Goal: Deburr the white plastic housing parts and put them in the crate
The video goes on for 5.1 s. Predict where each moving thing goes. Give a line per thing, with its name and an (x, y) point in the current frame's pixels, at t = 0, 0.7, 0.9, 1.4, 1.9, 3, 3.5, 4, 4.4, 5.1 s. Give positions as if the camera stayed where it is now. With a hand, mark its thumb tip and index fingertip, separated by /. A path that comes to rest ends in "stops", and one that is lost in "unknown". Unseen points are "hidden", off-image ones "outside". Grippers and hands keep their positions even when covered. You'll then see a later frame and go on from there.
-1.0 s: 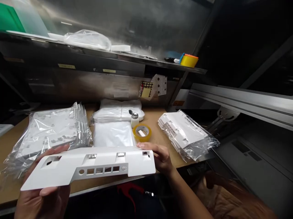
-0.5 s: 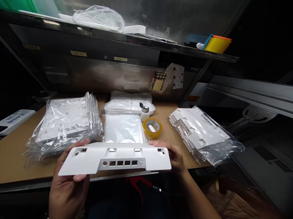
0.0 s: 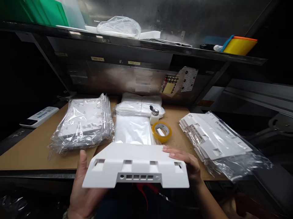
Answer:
white plastic router housing: (136, 165) hidden hidden hidden hidden (117, 156) (123, 157) (123, 160) (123, 162) (131, 161)
small white wiping pad: (161, 131) (162, 125) (166, 135) (155, 145) (153, 151) (111, 183) (108, 188) (104, 186) (174, 149) (174, 148)
right hand: (175, 164)/(170, 157) (163, 127)/(162, 125) (166, 138)/(166, 130) (157, 146)/(156, 142) (154, 156)/(155, 150) (114, 187)/(111, 186) (117, 191)/(113, 184) (114, 188)/(110, 185) (174, 150)/(176, 148) (175, 149)/(168, 146)

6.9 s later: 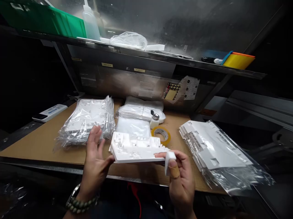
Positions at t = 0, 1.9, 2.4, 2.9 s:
white plastic router housing: (139, 150) hidden hidden (132, 167)
small white wiping pad: (170, 159) (169, 149) (173, 137) (176, 133)
right hand: (169, 162)/(166, 155) (171, 155)/(168, 150) (176, 141)/(174, 134) (175, 136)/(173, 132)

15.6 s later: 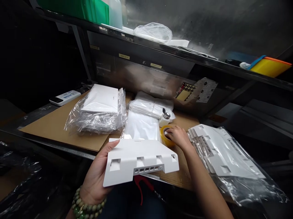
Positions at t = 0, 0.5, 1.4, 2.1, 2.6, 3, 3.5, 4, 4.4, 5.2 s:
white plastic router housing: (140, 159) (143, 152) (144, 148) (141, 152) (142, 157) (142, 155) (145, 152) (137, 149) (130, 142) (134, 143)
small white wiping pad: (167, 132) (160, 138) (128, 170) (185, 152) (182, 156) (185, 153) (195, 155) (174, 115) (170, 113) (140, 150)
left hand: (123, 144)/(134, 141) (131, 138)/(139, 133) (132, 144)/(142, 136) unknown
right hand: (166, 131)/(167, 133) (143, 171)/(144, 158) (130, 178)/(127, 170) (188, 153)/(180, 148) (182, 156)/(175, 153) (188, 155)/(185, 150) (197, 157)/(195, 152) (176, 113)/(174, 114) (171, 107)/(170, 111) (146, 152)/(144, 149)

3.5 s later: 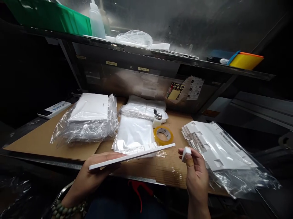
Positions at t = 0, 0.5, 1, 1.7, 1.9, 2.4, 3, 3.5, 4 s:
white plastic router housing: (133, 156) (125, 154) (117, 147) (123, 148) (121, 150) (127, 148) (129, 153) (133, 150) (132, 150)
small white wiping pad: (186, 153) (165, 115) (161, 113) (126, 154) (149, 135) (125, 157) (149, 144) (151, 164) (107, 189)
left hand: (122, 161)/(125, 156) (118, 161)/(120, 155) (112, 157)/(111, 151) (115, 165)/(122, 157) (117, 165)/(123, 159) (119, 165)/(126, 156) (123, 161)/(129, 156) (111, 143)/(124, 141) (116, 139)/(120, 130)
right hand: (187, 155)/(186, 149) (165, 113)/(165, 115) (160, 107)/(160, 112) (132, 156)/(129, 153) (151, 138)/(148, 138) (131, 158)/(127, 159) (153, 146)/(149, 145) (154, 167)/(150, 161) (117, 189)/(110, 183)

